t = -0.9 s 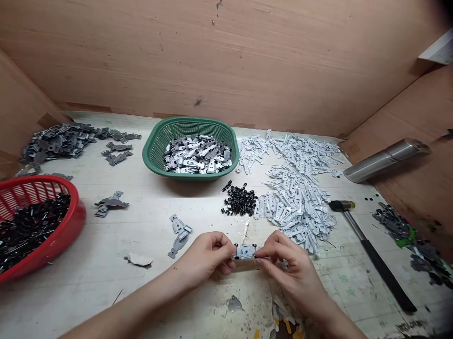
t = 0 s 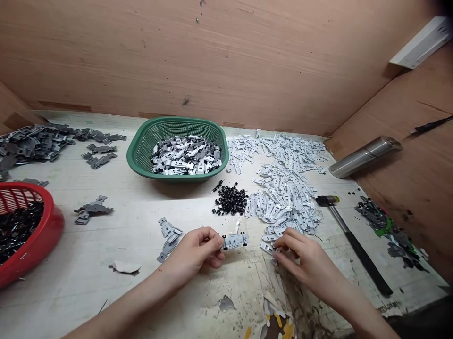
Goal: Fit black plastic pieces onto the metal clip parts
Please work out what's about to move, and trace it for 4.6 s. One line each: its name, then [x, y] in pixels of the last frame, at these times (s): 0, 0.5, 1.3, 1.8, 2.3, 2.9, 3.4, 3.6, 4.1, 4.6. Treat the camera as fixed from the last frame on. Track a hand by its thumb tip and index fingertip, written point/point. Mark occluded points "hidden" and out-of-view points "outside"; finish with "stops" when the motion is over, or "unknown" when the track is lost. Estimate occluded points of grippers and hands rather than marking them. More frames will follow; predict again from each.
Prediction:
gray metal base plate: [234, 241] [233, 239] [229, 240] [232, 241] [231, 242] [231, 246] [232, 252] [226, 240] stops
white metal clip cover: [268, 247] [251, 240] [241, 238] [235, 237] [234, 238] [238, 243] [239, 251] [232, 238] stops
black plastic wheel axle: [243, 239] [241, 237] hidden hidden hidden hidden hidden [233, 251] [240, 245] [246, 238]
left hand: [226, 236]/[219, 248] [225, 234]/[218, 245] [224, 233]/[218, 243] [226, 234]/[219, 243] [227, 236]/[220, 244] [228, 238]/[220, 247] [228, 242]/[220, 249] [223, 232]/[215, 240] stops
right hand: [278, 250]/[277, 253] [257, 242]/[252, 242] [260, 236]/[253, 231] [246, 233]/[245, 233] [246, 237]/[249, 234] [247, 229]/[247, 242] [244, 232]/[246, 245] [247, 238]/[244, 237] [249, 246]/[242, 250] [253, 243]/[250, 246]

